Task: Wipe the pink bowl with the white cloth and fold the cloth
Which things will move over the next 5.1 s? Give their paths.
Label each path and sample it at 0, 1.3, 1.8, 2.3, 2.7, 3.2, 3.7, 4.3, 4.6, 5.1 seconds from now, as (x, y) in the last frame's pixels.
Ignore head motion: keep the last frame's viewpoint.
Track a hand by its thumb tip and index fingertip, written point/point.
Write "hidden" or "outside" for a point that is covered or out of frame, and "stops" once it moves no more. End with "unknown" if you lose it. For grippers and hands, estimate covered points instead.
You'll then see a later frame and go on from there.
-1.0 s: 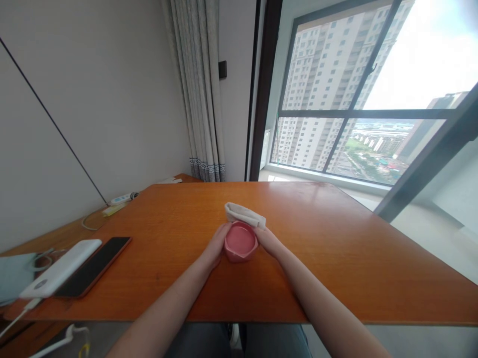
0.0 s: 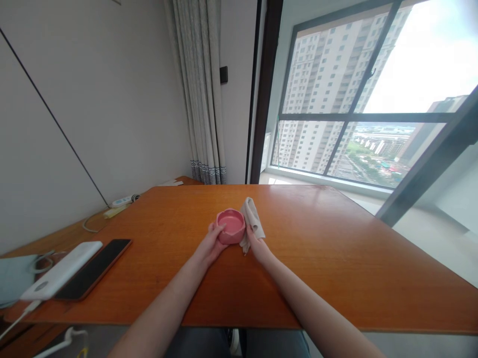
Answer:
pink bowl: (231, 226) (238, 233) (237, 230) (237, 224) (246, 233) (243, 233) (243, 226) (231, 220) (221, 213) (242, 230)
white cloth: (252, 221) (259, 225) (258, 231) (254, 232) (263, 229) (261, 229) (262, 226) (253, 231) (238, 245) (236, 266)
left hand: (227, 224)/(225, 218) (234, 228)/(234, 226) (224, 220)/(231, 223) (233, 228)/(232, 223) (235, 229)/(242, 233) (233, 226)/(240, 228) (227, 222)/(239, 226) (226, 221)/(227, 221) (217, 216)/(219, 215) (232, 226)/(238, 227)
right hand: (246, 226)/(244, 222) (252, 221)/(249, 221) (249, 222)/(247, 220) (251, 221)/(245, 219) (255, 219)/(252, 221) (253, 221)/(249, 221) (255, 218)/(250, 217) (250, 225)/(245, 222) (243, 239)/(242, 247) (253, 224)/(249, 220)

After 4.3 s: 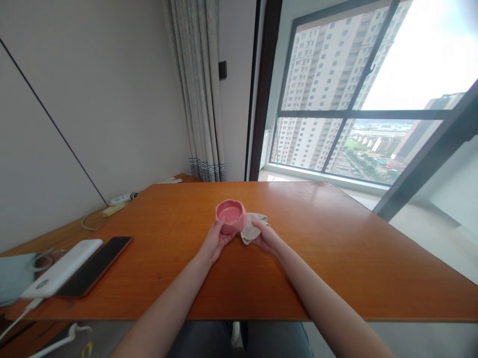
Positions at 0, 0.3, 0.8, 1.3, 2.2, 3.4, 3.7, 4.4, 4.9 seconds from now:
pink bowl: (231, 216) (221, 209) (242, 226) (299, 208) (305, 215) stops
white cloth: (252, 227) (238, 241) (236, 261) (231, 254) (234, 250) (228, 219) (229, 221) (232, 225) (232, 227)
left hand: (226, 217)/(227, 217) (217, 213)/(219, 211) (233, 222)/(238, 223) (249, 254)/(242, 255) (229, 226)/(228, 231) (204, 234)/(208, 227) (199, 230)/(203, 230) (200, 234)/(202, 233) (197, 234)/(199, 234)
right hand: (250, 220)/(245, 218) (243, 235)/(242, 242) (253, 220)/(249, 216) (308, 208)/(315, 210) (313, 211)/(319, 215) (257, 233)/(255, 227) (261, 230)/(258, 230) (264, 237)/(263, 236) (267, 237)/(262, 237)

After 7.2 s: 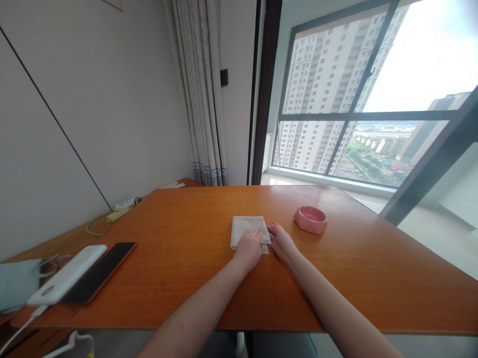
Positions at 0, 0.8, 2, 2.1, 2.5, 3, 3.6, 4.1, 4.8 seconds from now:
pink bowl: (311, 220) (311, 220) (311, 220) (311, 220) (305, 218) (245, 229) (155, 225) stops
white cloth: (249, 232) (250, 236) (339, 255) (348, 259) (348, 259) (348, 259) (348, 259) (348, 259) (298, 262)
left hand: (260, 241)/(264, 230) (249, 239)/(243, 225) unknown

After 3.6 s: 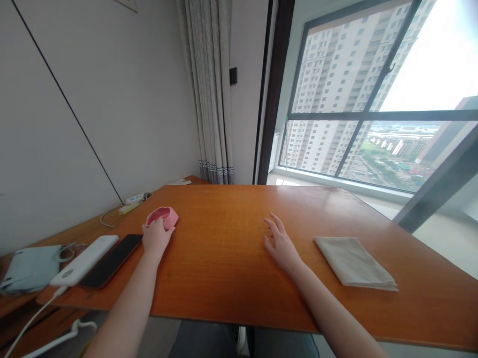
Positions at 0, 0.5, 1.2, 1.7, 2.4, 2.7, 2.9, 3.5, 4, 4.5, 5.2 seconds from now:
pink bowl: (162, 220) (163, 221) (163, 222) (163, 222) (163, 222) (163, 222) (163, 222) (163, 222) (163, 220) (186, 215) (252, 231)
white cloth: (353, 263) (353, 263) (302, 263) (184, 257) (144, 261) stops
left hand: (174, 227)/(164, 221) (174, 229)/(165, 222) (243, 279)/(244, 257) (178, 255)/(172, 233) (199, 242)/(204, 235) (248, 236)/(255, 232) (251, 238)/(257, 237) (233, 220)/(232, 220) (174, 219)/(167, 218) (194, 220)/(192, 221) (253, 245)/(254, 241)
right hand: (268, 237)/(263, 219) (298, 230)/(298, 221) (306, 245)/(299, 239) (247, 272)/(246, 279) (248, 260)/(241, 253) (250, 233)/(240, 224) (252, 236)/(242, 228) (248, 230)/(244, 223) (249, 229)/(246, 224) (254, 220)/(250, 220) (260, 226)/(253, 219)

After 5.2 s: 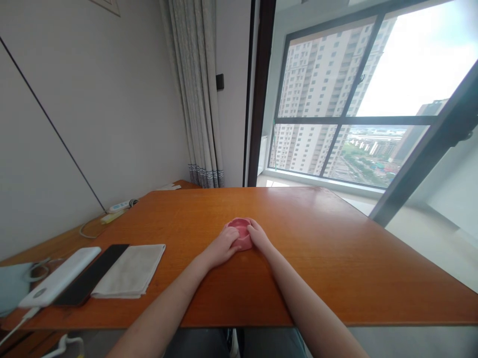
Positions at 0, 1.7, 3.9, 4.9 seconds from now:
pink bowl: (240, 234) (237, 231) (225, 211) (224, 218)
white cloth: (131, 271) (151, 268) (233, 215) (229, 225)
left hand: (242, 247)/(243, 243) (154, 248)/(144, 248) (224, 214)/(220, 213) (221, 213)/(219, 214)
right hand: (248, 228)/(242, 222) (246, 218)/(242, 218) (229, 227)/(225, 224) (227, 237)/(222, 233)

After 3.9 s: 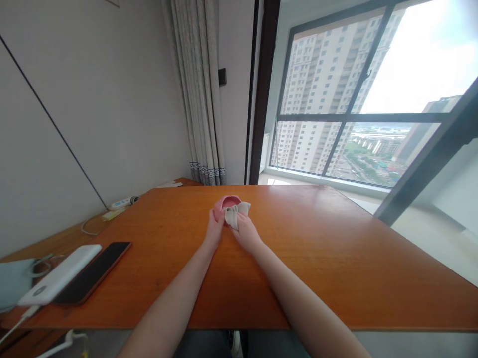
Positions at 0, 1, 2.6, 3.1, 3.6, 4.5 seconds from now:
white cloth: (237, 214) (232, 224) (235, 223) (232, 226) (235, 223) (238, 219)
right hand: (232, 225)/(227, 223) (230, 236)/(224, 232) (236, 233)/(231, 229) (235, 235)/(230, 234) (235, 235)/(230, 230) (235, 229)/(235, 227)

